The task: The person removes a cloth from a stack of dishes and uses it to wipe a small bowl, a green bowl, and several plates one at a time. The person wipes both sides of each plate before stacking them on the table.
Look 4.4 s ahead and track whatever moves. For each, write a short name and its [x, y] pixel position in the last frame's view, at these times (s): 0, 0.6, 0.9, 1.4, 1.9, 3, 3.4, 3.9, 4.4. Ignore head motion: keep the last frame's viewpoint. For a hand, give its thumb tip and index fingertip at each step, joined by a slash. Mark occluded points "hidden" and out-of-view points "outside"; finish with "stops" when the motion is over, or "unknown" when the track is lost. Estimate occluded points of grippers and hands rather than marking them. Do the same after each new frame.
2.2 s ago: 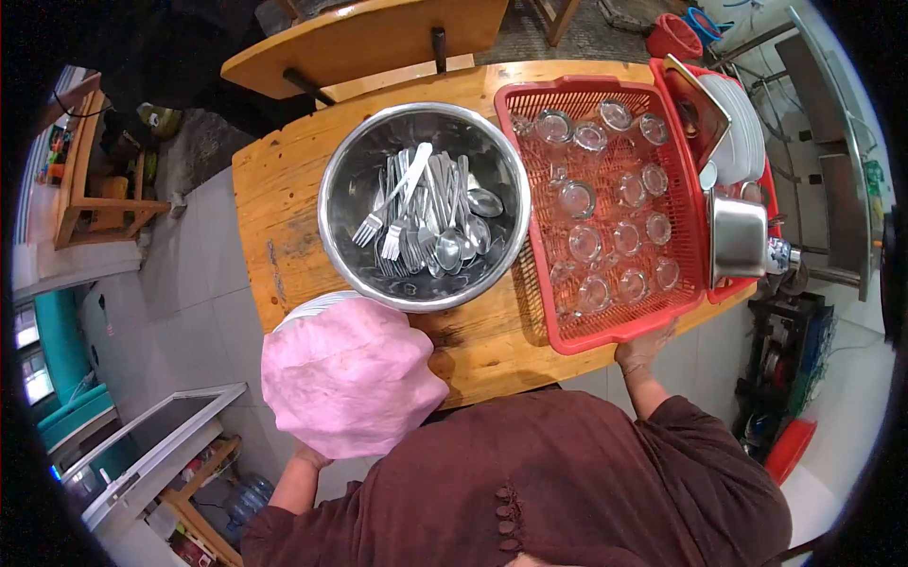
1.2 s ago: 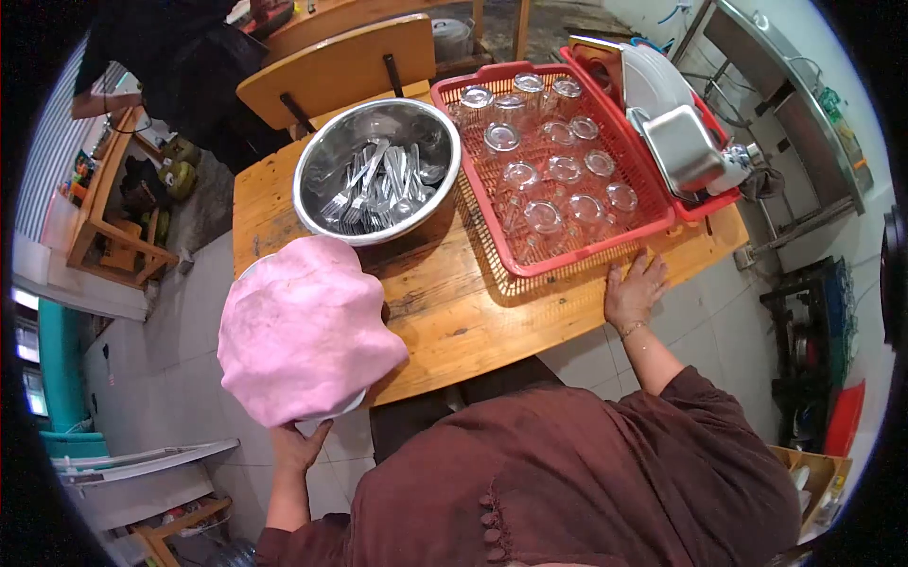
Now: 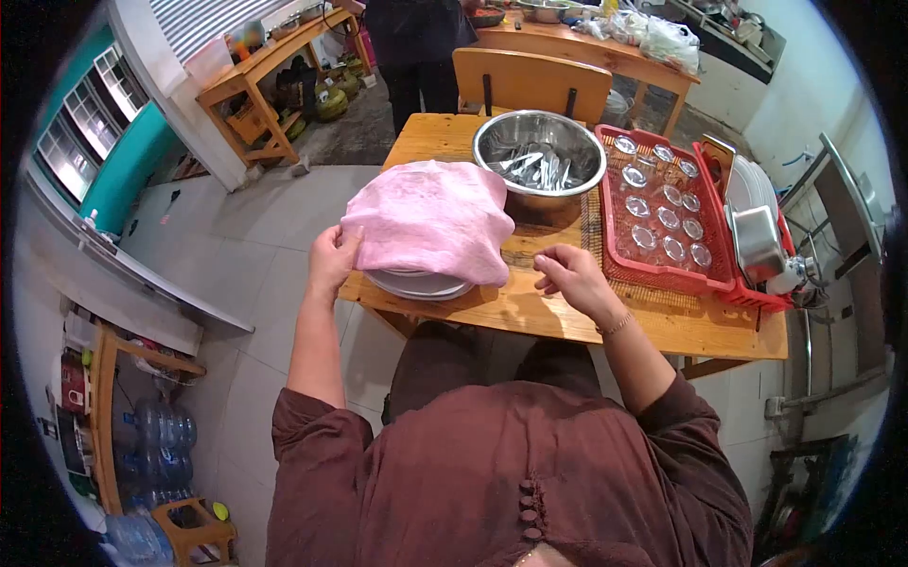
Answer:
pink cloth: [428, 220] [445, 202] [575, 211] [646, 290] [626, 268] [613, 314] [610, 316] [605, 307] [616, 296]
small white bowl: hidden hidden [420, 205] [420, 205] [420, 205] [423, 179] [420, 195] [412, 193] [398, 161]
small white bowl: hidden hidden hidden hidden hidden [423, 182] [417, 211] [414, 209] [422, 204]
left hand: [358, 228]/[358, 229] [380, 124]/[377, 121] [631, 327]/[648, 303] [524, 224]/[521, 212] [409, 181]/[393, 168] [412, 186]/[410, 172] [404, 191]/[392, 182] [396, 184]/[391, 184] [388, 153]/[397, 152]
right hand: [538, 258]/[535, 261] [538, 258]/[532, 259] [572, 221]/[536, 221] [642, 286]/[639, 250] [586, 252]/[587, 231] [561, 309]/[575, 284] [563, 307]/[572, 288] [557, 275]/[560, 284] [574, 254]/[559, 268]

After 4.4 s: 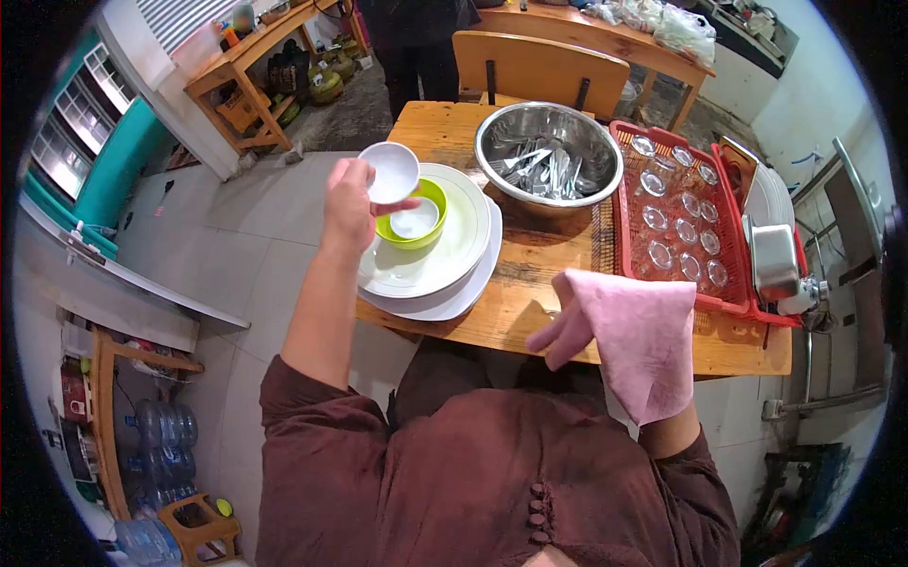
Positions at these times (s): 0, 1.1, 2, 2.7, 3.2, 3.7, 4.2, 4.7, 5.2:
pink cloth: [631, 333] [576, 308] [592, 296] [552, 342] [589, 263] [551, 303] [632, 352] [650, 348] [632, 364]
small white bowl: [387, 172] hidden [573, 303] [550, 263] [543, 268] [539, 271] [537, 273] [542, 286] [542, 286]
left hand: [375, 164]/[385, 161] [540, 258]/[581, 272] [569, 330]/[574, 321] [552, 284]/[559, 277] [550, 318]/[543, 321] [566, 339]/[578, 309] [535, 296]/[531, 293] [397, 190]/[363, 183] [391, 210]/[384, 212]
right hand: [594, 309]/[574, 317] [530, 327]/[534, 293] [578, 243]/[562, 252] [585, 274]/[552, 252] [564, 293]/[541, 270] [595, 257]/[565, 255] [680, 349]/[661, 329] [716, 339]/[678, 314] [694, 342]/[652, 335]

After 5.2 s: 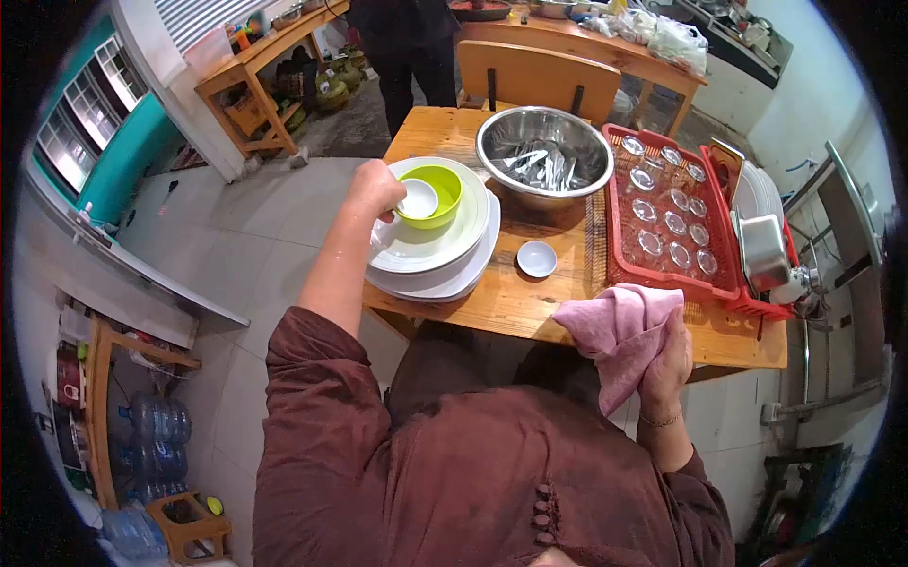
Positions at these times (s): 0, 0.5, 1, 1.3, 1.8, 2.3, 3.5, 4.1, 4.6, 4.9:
pink cloth: [624, 330] [603, 328] [596, 300] [566, 288] [515, 250] [566, 334] [575, 325] [573, 288] [581, 269] [583, 292]
small white bowl: [417, 198] [405, 189] [421, 176] [493, 250] [525, 267] [565, 290] [543, 315] [549, 316] [542, 302] [515, 289]
left hand: [398, 195]/[391, 198] [387, 179]/[384, 170] [396, 174]/[408, 173] [491, 236]/[502, 230] [484, 234]/[531, 219] [529, 279]/[533, 290] [550, 336]/[553, 324] [549, 349]/[550, 339] [547, 321]/[541, 313] [533, 280]/[534, 276]
right hand: [683, 306]/[642, 303] [657, 301]/[619, 298] [646, 312]/[614, 299] [563, 334]/[569, 275] [504, 317]/[508, 281] [605, 233]/[572, 251] [573, 271]/[562, 266] [571, 268]/[563, 255] [584, 261]/[566, 244] [547, 312]/[545, 273]

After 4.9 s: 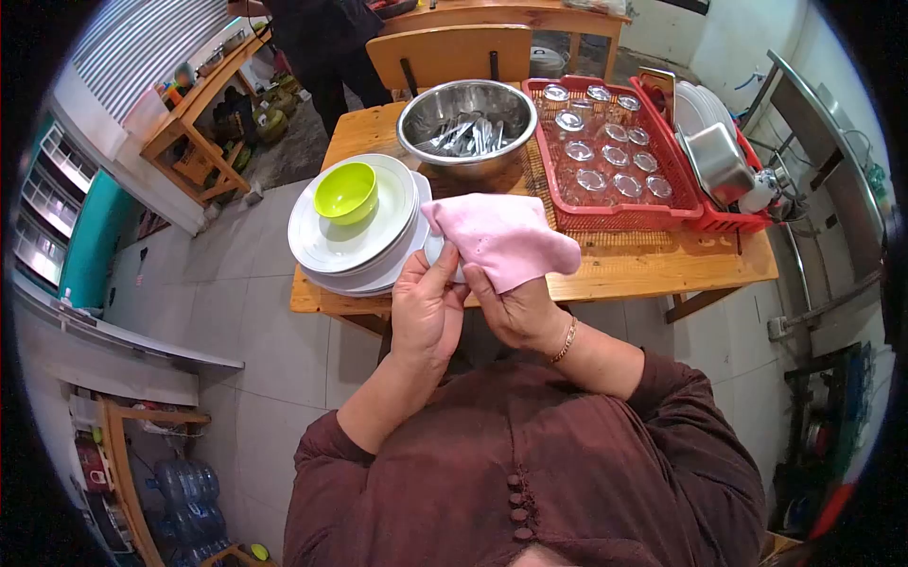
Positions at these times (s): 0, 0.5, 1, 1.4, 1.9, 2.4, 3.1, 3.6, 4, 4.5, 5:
pink cloth: [502, 238] [533, 240] [488, 268] [498, 253] [500, 265] [516, 232] [561, 293] [555, 293] [554, 296] [547, 301] [516, 277]
small white bowl: [441, 255] [457, 257] [444, 285] [450, 271] [462, 283] [474, 296] [486, 225] [484, 227] [472, 229] stops
lime green bowl: [346, 193] [346, 193] [346, 193] [346, 193] [346, 193] [346, 193] [346, 193] [346, 193] [346, 193] [337, 188] [387, 203]
left hand: [449, 240]/[450, 236] [434, 244]/[445, 241] [433, 229]/[473, 232] [462, 261]/[472, 244] [459, 230]/[488, 236] [459, 226]/[496, 223] [475, 211]/[473, 205] [475, 218]/[468, 211] [361, 150]/[343, 153] [317, 192]/[323, 190] [350, 174]/[392, 172]
right hand: [468, 267]/[458, 230] [505, 249]/[508, 228] [464, 306]/[444, 273] [478, 292]/[470, 277] [474, 304]/[461, 284] [496, 273]/[472, 245] [557, 271]/[544, 265] [545, 275]/[536, 273] [548, 274]/[534, 266] [538, 282]/[526, 265] [603, 250]/[529, 236]

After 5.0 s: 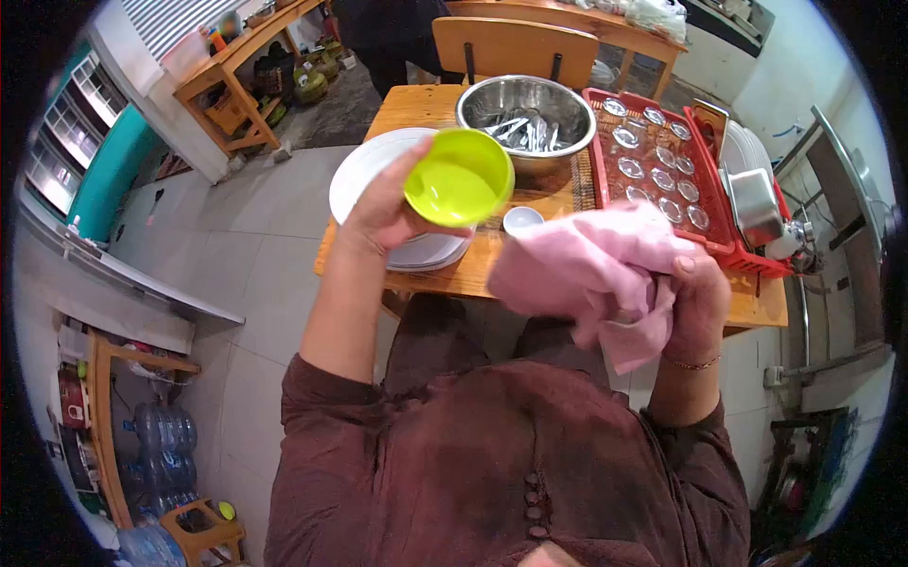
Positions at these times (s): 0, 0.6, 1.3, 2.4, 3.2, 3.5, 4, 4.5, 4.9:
pink cloth: [596, 276] [550, 301] [551, 312] [587, 248] [584, 175] [602, 197] [616, 221] [581, 192] [562, 255]
lime green bowl: [458, 179] [537, 205] [551, 214] [555, 223] [551, 218] [550, 225] [551, 245] [568, 247] [543, 185]
left hand: [425, 141]/[467, 149] [512, 190]/[518, 188] [536, 204]/[537, 182] [516, 180]/[548, 195] [535, 206]/[537, 166] [538, 228]/[545, 189] [542, 262]/[548, 217] [569, 292]/[573, 276] [564, 220]/[562, 205]
right hand: [682, 266]/[612, 240] [502, 234]/[496, 230] [537, 222]/[518, 221] [592, 218]/[564, 190] [567, 189]/[573, 168] [591, 210]/[589, 190] [611, 229]/[596, 199] [588, 165]/[557, 157] [570, 214]/[534, 205]

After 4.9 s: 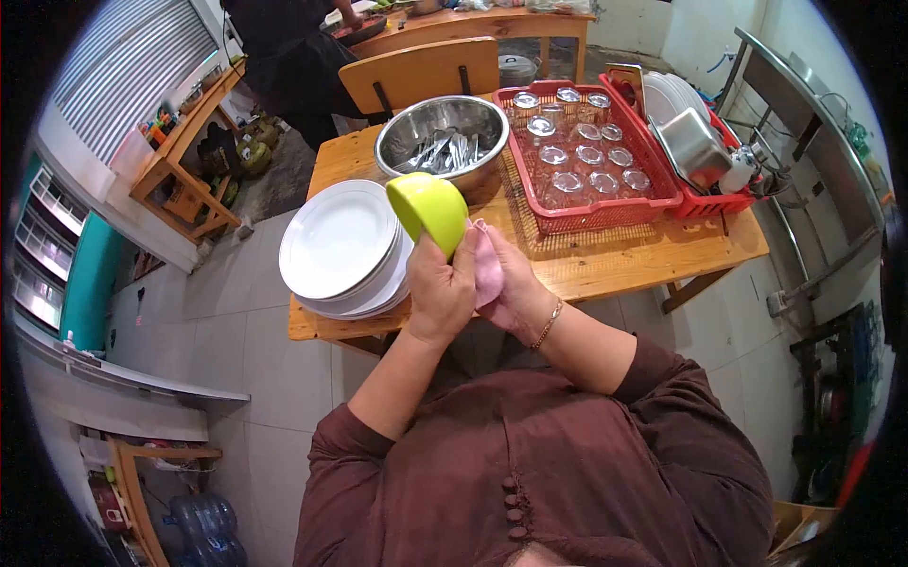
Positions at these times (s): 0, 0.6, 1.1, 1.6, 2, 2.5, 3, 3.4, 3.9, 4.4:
pink cloth: [485, 266] [454, 246] [491, 205] [477, 219] [515, 272] [445, 294] [502, 303] [439, 292] [534, 327] [511, 301]
lime green bowl: [428, 213] [400, 244] [435, 249] [466, 297] [455, 280] [450, 290] [439, 254] [446, 275] [431, 301] [433, 320]
left hand: [471, 235]/[467, 221] [395, 229]/[409, 210] [402, 252]/[422, 225] [440, 312]/[466, 288] [399, 269]/[420, 246] [425, 264]/[466, 243] [453, 274]/[438, 219] [433, 251]/[461, 234] [407, 278]/[428, 271] [406, 303]/[427, 299]
right hand: [481, 226]/[445, 228] [450, 286]/[449, 230] [488, 185]/[479, 172] [476, 239]/[468, 221] [480, 281]/[456, 248] [454, 314]/[456, 300] [470, 268]/[447, 263] [458, 321]/[456, 289] [516, 278]/[514, 309] [472, 248]/[499, 252]

